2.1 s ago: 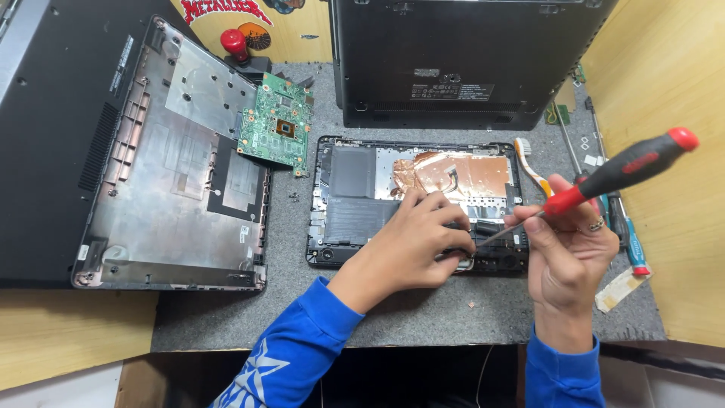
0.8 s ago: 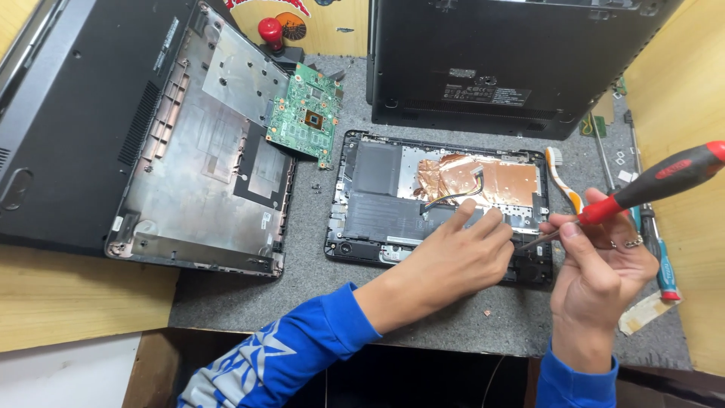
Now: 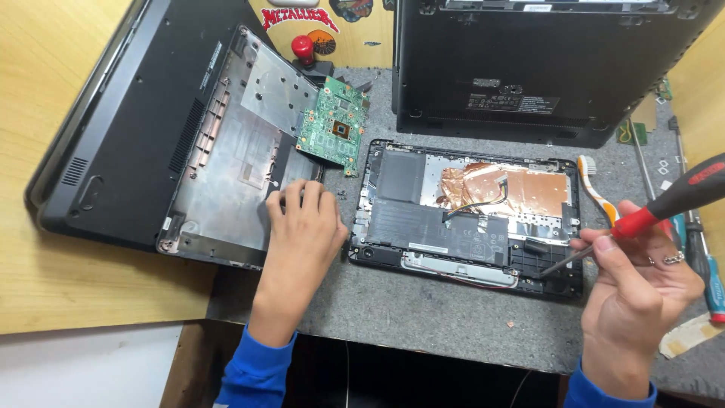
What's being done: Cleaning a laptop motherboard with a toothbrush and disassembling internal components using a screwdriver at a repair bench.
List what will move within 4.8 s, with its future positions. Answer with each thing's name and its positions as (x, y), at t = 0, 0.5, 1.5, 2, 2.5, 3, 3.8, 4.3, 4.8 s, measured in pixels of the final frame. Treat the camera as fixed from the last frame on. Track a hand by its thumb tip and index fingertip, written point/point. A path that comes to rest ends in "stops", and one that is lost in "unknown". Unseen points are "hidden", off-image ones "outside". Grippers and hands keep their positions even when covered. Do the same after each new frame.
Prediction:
red and black screwdriver: (646, 218) (644, 209) (649, 222) (560, 180) (488, 193) (483, 198) (477, 210) (452, 206) (452, 209)
left hand: (334, 215)/(328, 216) (321, 238)/(331, 229) (437, 250)/(433, 233) (421, 261)/(416, 256) (415, 260)/(413, 246) (413, 260)/(411, 251) (439, 247)/(441, 243) stops
right hand: (601, 235)/(617, 209) (590, 228)/(614, 209) (590, 226)/(629, 209) (501, 206)/(543, 162) (444, 221)/(467, 183) (445, 228)/(463, 188) (450, 233)/(465, 217) (450, 223)/(428, 216) (439, 239)/(430, 213)

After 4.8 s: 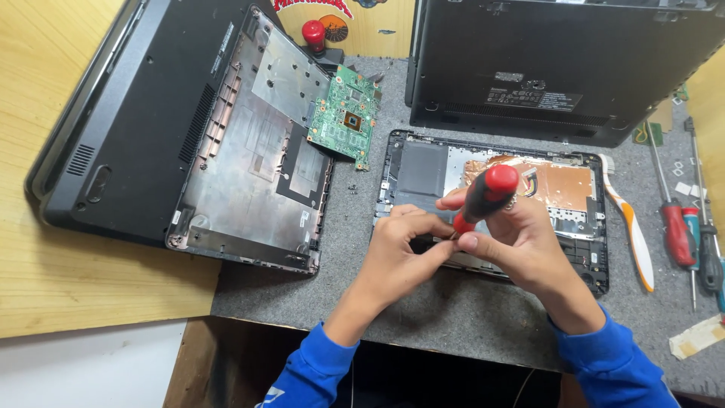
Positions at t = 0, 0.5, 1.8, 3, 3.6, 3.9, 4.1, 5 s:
red and black screwdriver: (476, 209) (454, 200) (507, 189) (482, 211) (537, 197) (557, 189) (562, 184) (521, 182)
left hand: (456, 243)/(458, 238) (460, 239)/(441, 240) (428, 247)/(445, 235) (458, 248)/(453, 244) (434, 229)/(442, 229) (451, 264)/(450, 248) (443, 266)/(446, 260) (432, 259)/(432, 264)
right hand: (462, 239)/(451, 212) (447, 249)/(449, 202) (474, 219)/(475, 184) (466, 238)/(453, 220) (514, 219)/(501, 188) (539, 209)/(526, 173) (540, 205)/(527, 174) (501, 201)/(493, 180)

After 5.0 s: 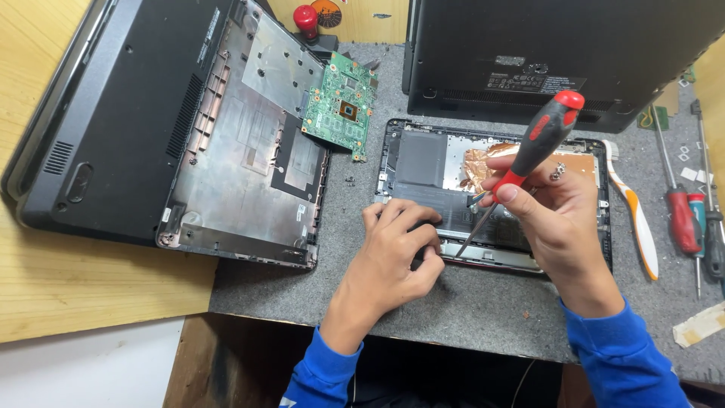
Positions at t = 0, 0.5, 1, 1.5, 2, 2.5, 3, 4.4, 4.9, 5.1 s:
red and black screwdriver: (520, 170) (511, 174) (523, 169) (541, 165) (544, 166) (551, 163) (552, 162) (527, 100) (533, 90) (524, 91)
left hand: (429, 251)/(430, 255) (442, 257)/(431, 257) (440, 261)/(452, 254) (443, 259)/(444, 263) (448, 266)/(441, 260) (402, 213)/(396, 217) (350, 206)/(347, 207) (414, 163)/(411, 148) (420, 163)/(406, 146) (420, 162)/(407, 146)
right hand: (500, 189)/(492, 168) (490, 194)/(486, 172) (502, 189)/(497, 168) (521, 180)/(516, 157) (527, 179)/(520, 155) (533, 178)/(525, 155) (534, 178)/(527, 155) (493, 102)/(516, 81) (505, 89)/(526, 71) (495, 90)/(515, 73)

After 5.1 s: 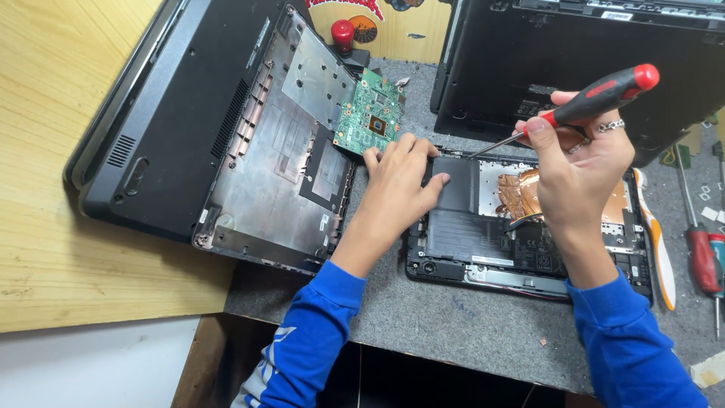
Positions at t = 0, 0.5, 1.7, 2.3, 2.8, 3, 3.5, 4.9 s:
red and black screwdriver: (561, 116) (560, 114) (532, 97) (522, 86) (530, 94) (526, 94) (454, 63) (384, 135)
left hand: (446, 176)/(433, 159) (446, 175)/(433, 158) (499, 130)/(495, 131) (488, 137)/(498, 124) (492, 144)/(496, 134) (491, 143)/(489, 137) (478, 122)/(464, 122) (429, 102)/(429, 108)
right hand: (532, 113)/(553, 98) (532, 112)/(552, 96) (495, 116)/(489, 95) (504, 103)/(503, 78) (502, 106)/(508, 90) (497, 110)/(510, 78) (489, 137)/(488, 128) (478, 152)/(479, 163)

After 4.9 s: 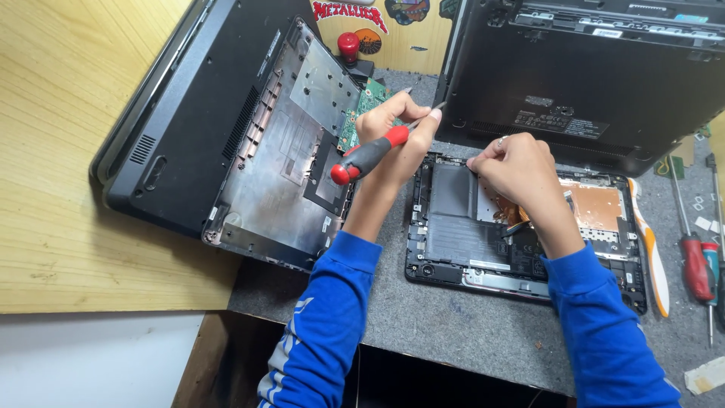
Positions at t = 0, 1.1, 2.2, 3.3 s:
red and black screwdriver: (385, 144) (394, 144) (425, 146) (415, 141)
flat black laptop battery: (481, 238) (486, 232) (576, 205) (600, 242)
left hand: (428, 113)/(429, 119) (428, 113)/(430, 119) (462, 164)/(454, 172) (444, 147)/(456, 149)
right hand: (477, 162)/(477, 172) (428, 207)/(469, 164) (546, 182)/(582, 155) (470, 177)/(469, 176)

